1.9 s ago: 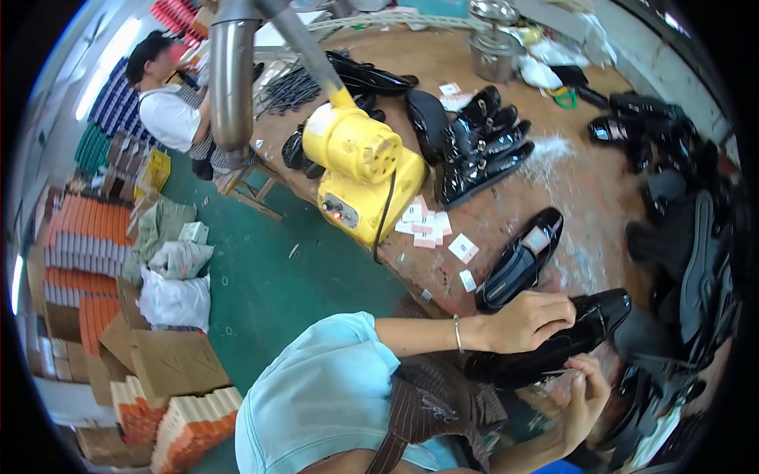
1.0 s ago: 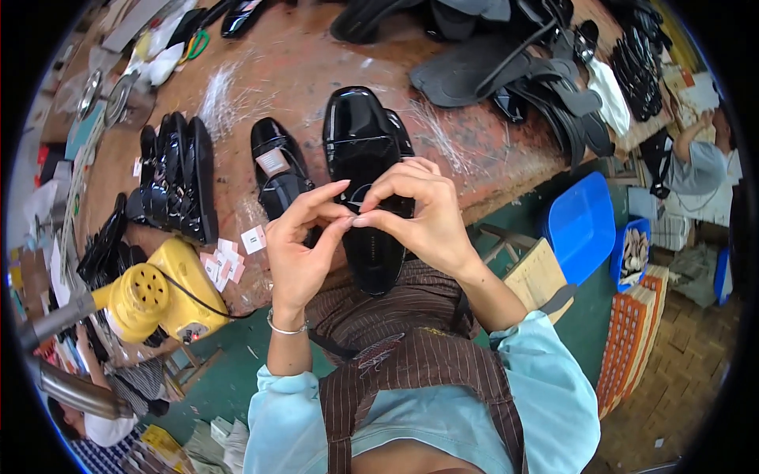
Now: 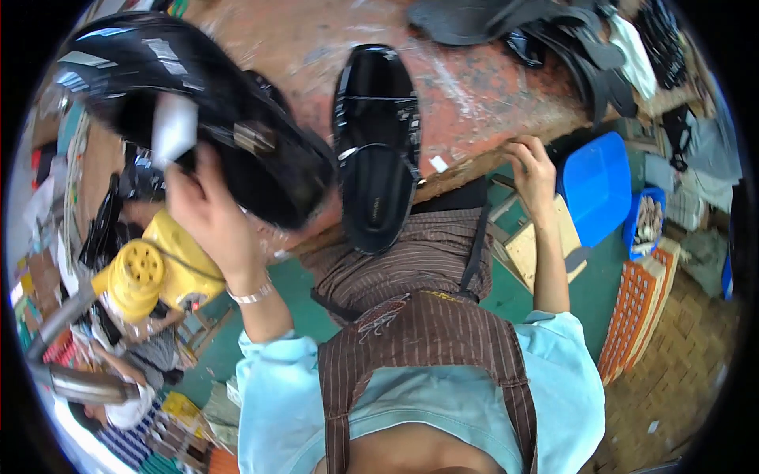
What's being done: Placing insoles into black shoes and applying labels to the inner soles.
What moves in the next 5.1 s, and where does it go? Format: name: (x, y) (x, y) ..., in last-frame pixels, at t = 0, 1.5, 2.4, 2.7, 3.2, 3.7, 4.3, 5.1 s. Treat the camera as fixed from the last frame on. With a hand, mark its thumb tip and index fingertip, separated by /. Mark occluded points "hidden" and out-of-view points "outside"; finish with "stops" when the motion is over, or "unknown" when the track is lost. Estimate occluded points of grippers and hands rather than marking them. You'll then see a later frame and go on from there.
black patent strap shoe: (196, 113) (257, 132) stops
black patent strap shoe: (377, 148) (377, 148) (377, 148) (379, 152) (369, 143) (369, 135) (370, 133) (376, 138)
pink and white hang tag: hidden (275, 207) (384, 243) (474, 150) hidden hidden hidden (382, 171)
thin clear plastic tag fastener: hidden (298, 218) (377, 157) (408, 136) (347, 153) (347, 154) hidden hidden
left hand: (204, 142)/(209, 141) (257, 218)/(250, 211) (360, 245)/(355, 228) (354, 164)/(346, 161) (342, 165)/(323, 155) (343, 161)/(326, 159) (347, 156)/(342, 156) (349, 165)/(357, 148)
right hand: (513, 154)/(511, 147) (312, 223)/(320, 221) (428, 214)/(423, 204) (430, 140)/(432, 133) (370, 148)/(368, 143) (369, 149)/(365, 143) (372, 147)/(368, 140) (377, 158)/(379, 154)

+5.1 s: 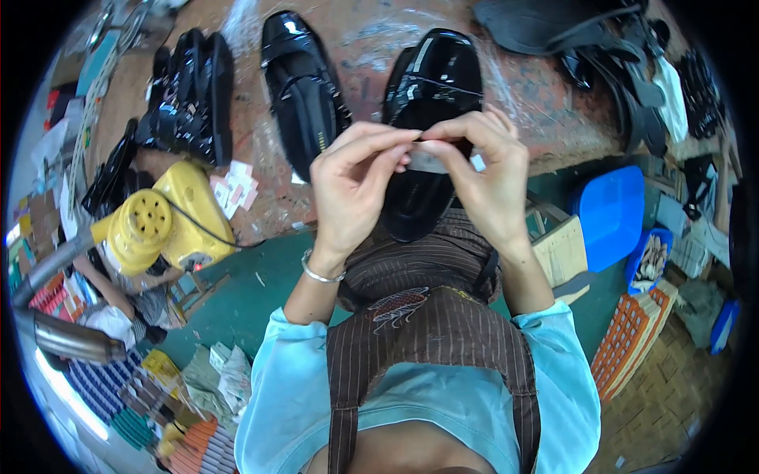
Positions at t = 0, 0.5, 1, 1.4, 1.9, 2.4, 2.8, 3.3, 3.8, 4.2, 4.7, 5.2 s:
black patent strap shoe: (433, 116) (433, 116) (433, 116) (268, 59) (298, 82) stops
pink and white hang tag: (428, 158) (408, 155) (406, 151) (262, 59) (286, 65) stops
pink and white hang tag: hidden hidden hidden hidden hidden hidden hidden hidden (339, 207) (357, 195) (401, 202) (481, 143)
left hand: (399, 145)/(411, 129) (393, 159)/(393, 123) (382, 163)/(355, 131) (247, 85)/(231, 74) (248, 145)/(233, 135) (254, 198)/(232, 186) (285, 194)/(274, 182) (263, 190)/(257, 183) (338, 212)/(317, 176) (348, 209)/(334, 198) (391, 214)/(403, 204) (384, 158)/(379, 156)
right hand: (430, 143)/(431, 140) (419, 159)/(421, 150) (529, 115)/(530, 108) (556, 118)/(559, 117) (601, 125)/(590, 105) (604, 131)/(601, 133) (589, 134)/(587, 137) (557, 144)/(554, 124) (355, 215)/(358, 211) (369, 206)/(375, 202) (446, 199)/(436, 186) (422, 155)/(425, 156)

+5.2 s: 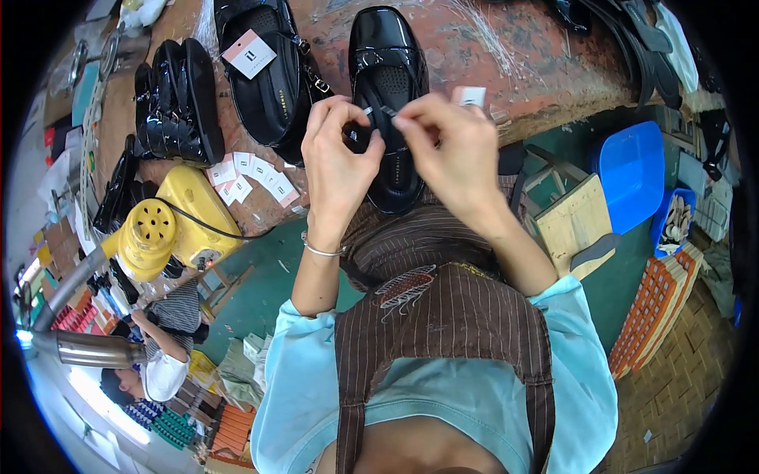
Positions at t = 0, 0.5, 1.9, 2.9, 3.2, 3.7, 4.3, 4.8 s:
pink and white hang tag: (470, 98) hidden hidden (412, 150) (405, 138) (400, 129) (400, 130) (403, 104)
left hand: (370, 129)/(365, 127) (360, 131)/(358, 86) (363, 119)/(363, 87) (358, 96)/(359, 98) (357, 100)/(370, 89) (378, 114)/(367, 75) (382, 108)/(366, 78) (383, 139)/(357, 119)
right hand: (406, 120)/(410, 120) (389, 126)/(394, 128) (384, 120)/(390, 123) (415, 154)/(399, 140) (403, 121)/(394, 111) (394, 110)/(391, 101) (393, 110)/(395, 99) (447, 14)/(449, 7)

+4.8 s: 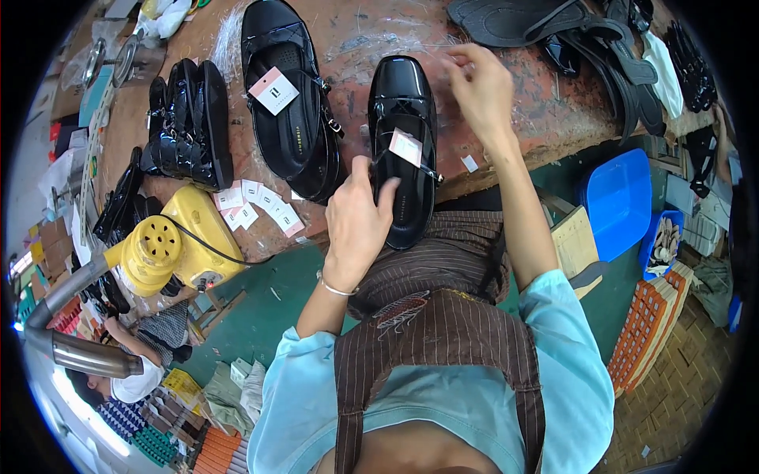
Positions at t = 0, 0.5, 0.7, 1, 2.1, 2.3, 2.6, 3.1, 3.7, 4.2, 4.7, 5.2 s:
black patent strap shoe: (402, 152) (286, 97) (279, 111) (285, 117) stops
pink and white hang tag: (406, 147) (259, 75) (245, 82) (282, 76) stops
pink and white hang tag: hidden hidden hidden hidden hidden hidden hidden (317, 219) (356, 214) (401, 209) hidden hidden
thin clear plastic tag fastener: hidden hidden hidden hidden hidden hidden hidden (357, 222) (351, 212) (376, 185) (396, 163) (381, 168)
left hand: (387, 178)/(364, 159) (254, 101)/(238, 95) (262, 117)/(239, 110) (283, 210)/(266, 206) (287, 220)/(284, 209) (294, 224)/(293, 214) (296, 224)/(293, 217) (302, 228)/(296, 217) (350, 226)/(336, 193) (397, 225)/(395, 189) (386, 175)/(380, 157) (378, 180)/(373, 149)
right hand: (448, 62)/(450, 55) (471, 42)/(467, 39) (519, 38)/(509, 32) (522, 42)/(512, 35) (500, 114)/(501, 109) (495, 118)/(496, 113) (489, 127)/(490, 123) (372, 223)/(369, 221) (366, 223)/(370, 218) (433, 206)/(426, 202) (410, 166)/(413, 169) (398, 172)/(401, 173)

